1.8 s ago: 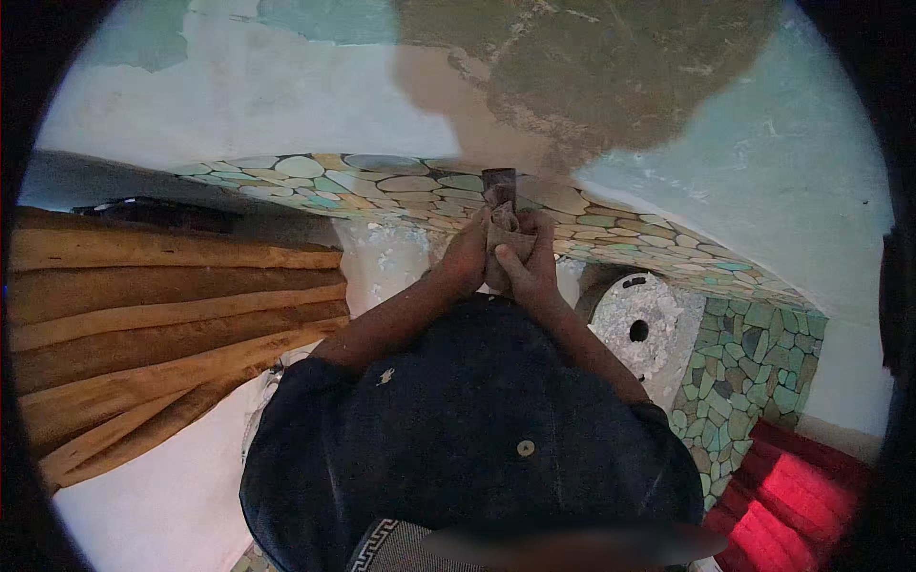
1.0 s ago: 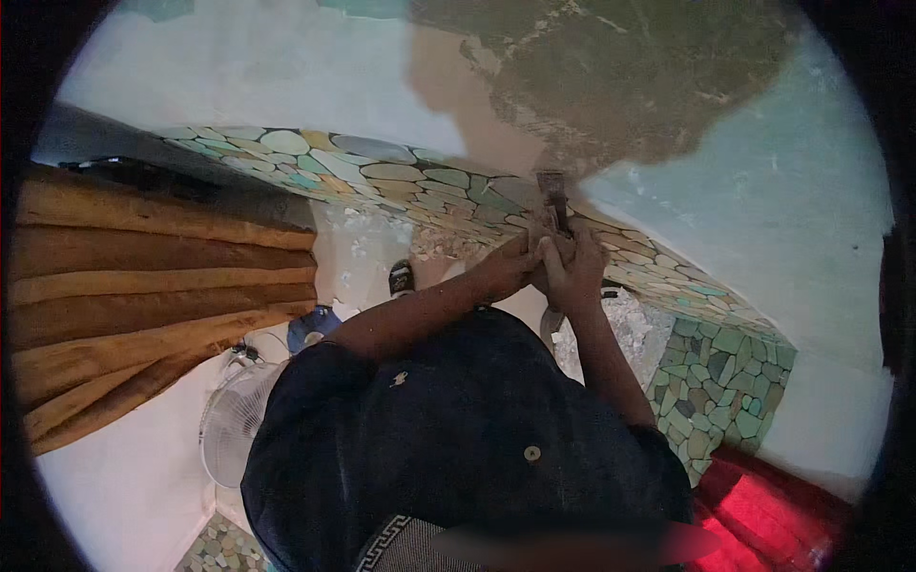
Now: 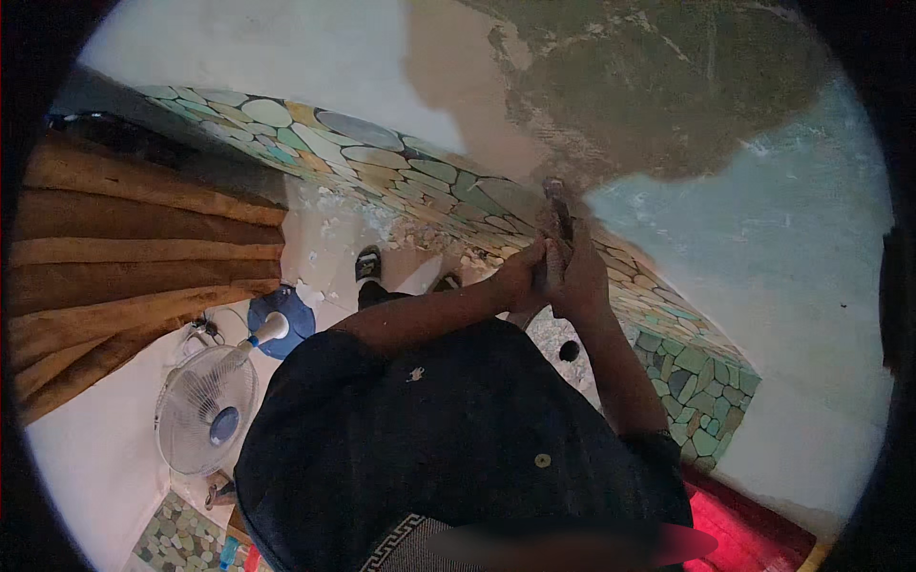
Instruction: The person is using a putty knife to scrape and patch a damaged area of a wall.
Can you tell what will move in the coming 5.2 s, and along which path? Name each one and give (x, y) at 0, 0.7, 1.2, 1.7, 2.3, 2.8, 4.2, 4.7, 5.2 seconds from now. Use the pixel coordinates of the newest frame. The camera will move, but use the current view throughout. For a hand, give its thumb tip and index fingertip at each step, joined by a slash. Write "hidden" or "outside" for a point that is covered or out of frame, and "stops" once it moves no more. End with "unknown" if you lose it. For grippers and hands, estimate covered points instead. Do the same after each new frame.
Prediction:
metal putty knife: (561, 223) (553, 222) (555, 223) (551, 219) (545, 212) (525, 195) (534, 186) (544, 219) (523, 209)
dirty brown rag: (544, 226) (535, 239) (540, 244) (536, 234) (526, 237) (505, 202) (506, 193) (519, 228) (490, 227)
left hand: (563, 265)/(575, 256) (567, 284)/(578, 276) (560, 293)/(576, 267) (554, 288)/(569, 269) (543, 281)/(557, 265) (537, 262)/(550, 242) (534, 253)/(543, 238) (533, 259)/(543, 254) (503, 261)/(505, 255)
right hand: (551, 245)/(577, 213) (551, 256)/(564, 217) (553, 255)/(566, 235) (551, 248)/(563, 228) (544, 238)/(555, 222) (526, 224)/(539, 201) (528, 218)/(541, 197) (534, 235)/(541, 237) (517, 226)/(512, 214)

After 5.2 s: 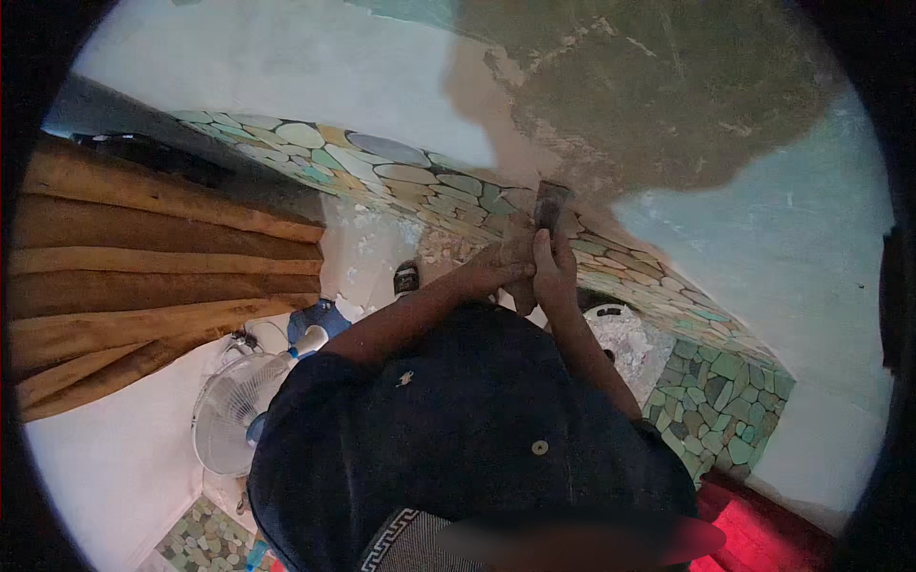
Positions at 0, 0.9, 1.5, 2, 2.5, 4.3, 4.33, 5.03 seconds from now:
metal putty knife: (547, 217) (558, 214) (557, 210) (553, 216) (542, 224) (536, 164) (534, 168) (531, 195)
dirty brown rag: (517, 236) (530, 229) (527, 222) (522, 228) (512, 234) (494, 173) (493, 176) (494, 203)
left hand: (530, 268)/(533, 262) (546, 250)/(547, 231) (543, 251)/(544, 226) (538, 259)/(542, 239) (526, 251)/(533, 241) (511, 221)/(514, 199) (509, 224)/(515, 201) (507, 228)/(512, 231)
right hand: (541, 233)/(537, 222) (550, 214)/(554, 212) (555, 206)/(553, 206) (550, 211)/(547, 217) (537, 220)/(535, 221) (534, 183)/(537, 181) (531, 183)/(533, 181) (527, 195)/(517, 197)

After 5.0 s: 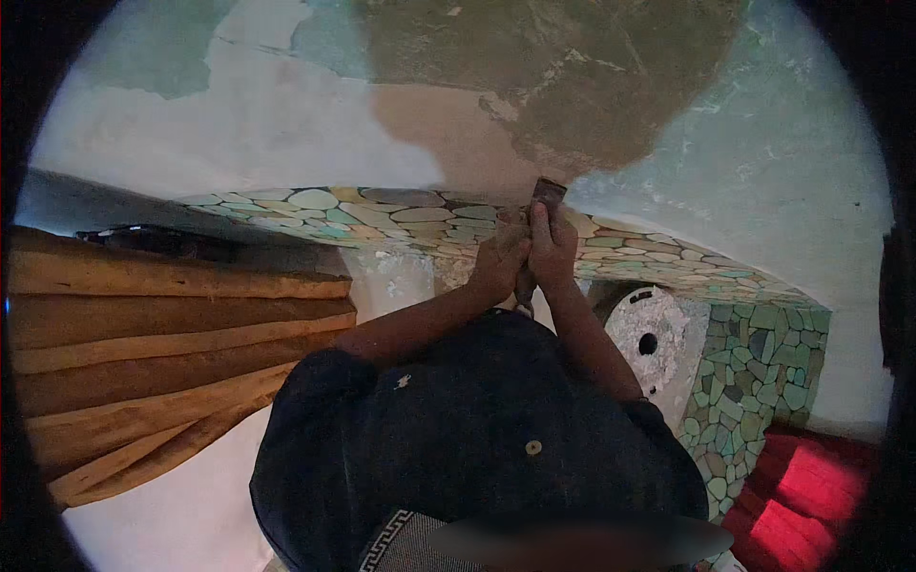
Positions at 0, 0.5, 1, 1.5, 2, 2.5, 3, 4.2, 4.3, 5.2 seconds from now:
metal putty knife: (542, 209) (564, 209) (569, 217) (554, 197) (568, 214) (562, 218) (564, 224) (565, 220) (557, 213) (557, 221)
dirty brown rag: (511, 225) (532, 225) (542, 236) (528, 218) (543, 238) (542, 223) (544, 235) (542, 235) (533, 226) (534, 235)
left hand: (529, 245)/(534, 247) (553, 247)/(558, 243) (562, 254)/(570, 247) (564, 257)/(570, 245) (563, 249)/(571, 251) (561, 279)/(570, 268) (559, 283)/(570, 269) (560, 267)/(563, 257) (558, 263)/(562, 251) (557, 256)/(562, 251)
right hand: (539, 210)/(530, 214) (561, 210)/(556, 212) (564, 213)/(563, 218) (556, 197)/(560, 203) (563, 213)/(562, 211) (558, 226)/(565, 215) (550, 230)/(560, 221) (550, 227)/(557, 214) (543, 221)/(550, 208) (554, 222)/(559, 221)

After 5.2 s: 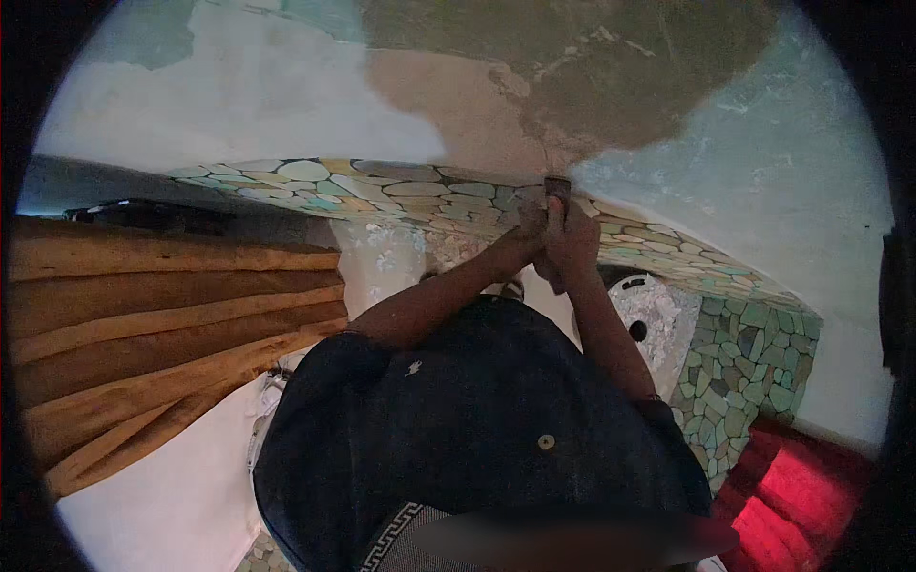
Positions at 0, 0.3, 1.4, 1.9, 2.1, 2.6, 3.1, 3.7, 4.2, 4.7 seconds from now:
metal putty knife: (557, 203) (558, 200) (552, 193) (557, 190) (559, 201) (557, 179) stops
left hand: (555, 240)/(559, 234) (561, 241)/(568, 227) (544, 239)/(554, 220) (548, 230)/(556, 217) (548, 234)/(558, 230) (547, 221)/(554, 222) (547, 231)/(554, 212) (546, 222)/(559, 217) (550, 227)/(558, 212) (542, 221)/(546, 207)
right hand: (553, 204)/(559, 203) (551, 197)/(557, 202) (542, 191)/(549, 193) (552, 194)/(552, 186) (555, 205)/(555, 193) (548, 188)/(551, 175) (544, 185)/(544, 180) (547, 194)/(553, 194) (550, 192)/(553, 190) (544, 187)/(548, 183)

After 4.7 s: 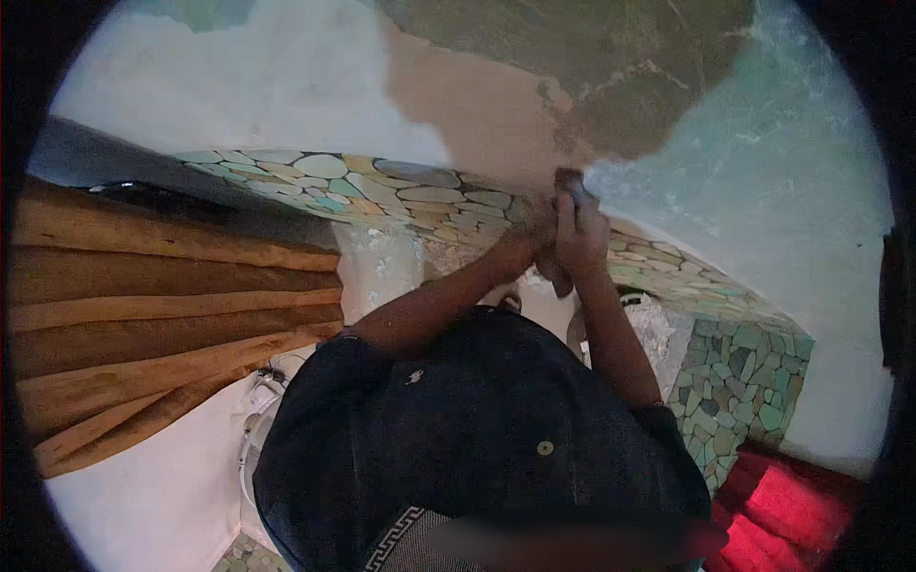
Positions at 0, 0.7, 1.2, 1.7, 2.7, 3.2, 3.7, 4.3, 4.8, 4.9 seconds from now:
metal putty knife: (568, 196) (563, 198) (555, 174) (560, 186) (555, 164) (555, 170) (545, 179) (546, 174) (540, 175) (543, 164)
dirty brown rag: (538, 216) (534, 217) (524, 192) (528, 202) (520, 182) (516, 189) (500, 197) (500, 191) (497, 190) (496, 178)
left hand: (554, 230)/(557, 217) (553, 238)/(553, 222) (544, 214)/(555, 208) (551, 228)/(552, 214) (538, 210)/(546, 197) (533, 202)/(542, 199) (517, 211)/(527, 211) (515, 210)/(525, 206) (514, 206)/(522, 200) (514, 201)/(523, 197)
right hand: (560, 197)/(563, 194) (558, 196)/(560, 191) (554, 178)/(556, 174) (555, 182)/(558, 178) (546, 168)/(552, 159) (551, 169)/(547, 165) (540, 177)/(531, 178) (536, 174)/(530, 173) stops

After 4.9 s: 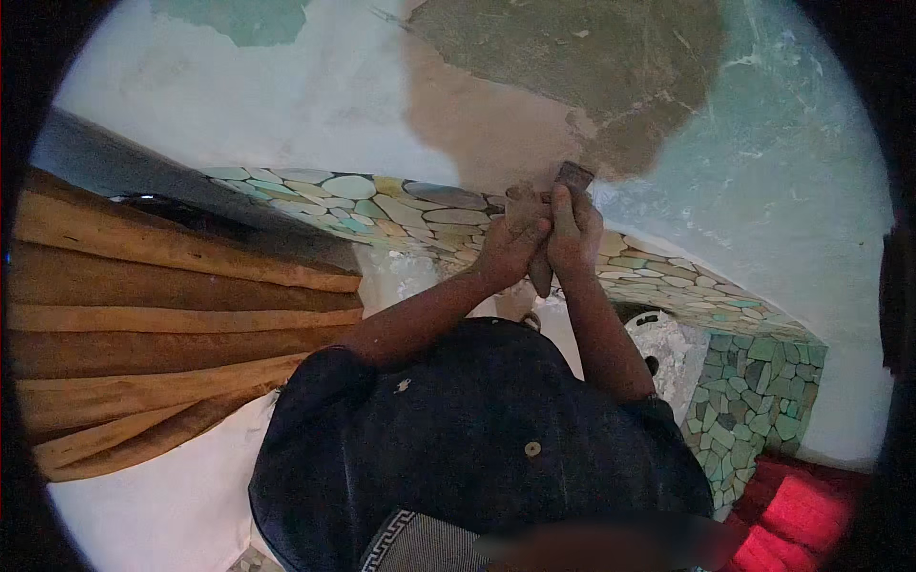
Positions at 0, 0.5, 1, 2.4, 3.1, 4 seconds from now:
metal putty knife: (568, 192) (562, 210) (566, 240) (587, 231) stops
dirty brown rag: (524, 204) (522, 224) (537, 245) (566, 243) (573, 244) (567, 240)
left hand: (541, 227)/(549, 223) (539, 233)/(543, 230) (552, 259)/(560, 256) (593, 287)/(604, 274) (595, 290)/(603, 281) (591, 280)/(597, 272)
right hand: (559, 196)/(555, 197) (557, 203)/(548, 207) (565, 246)/(561, 238) (589, 241)/(596, 227) (594, 245)/(598, 231) (588, 240)/(594, 235)

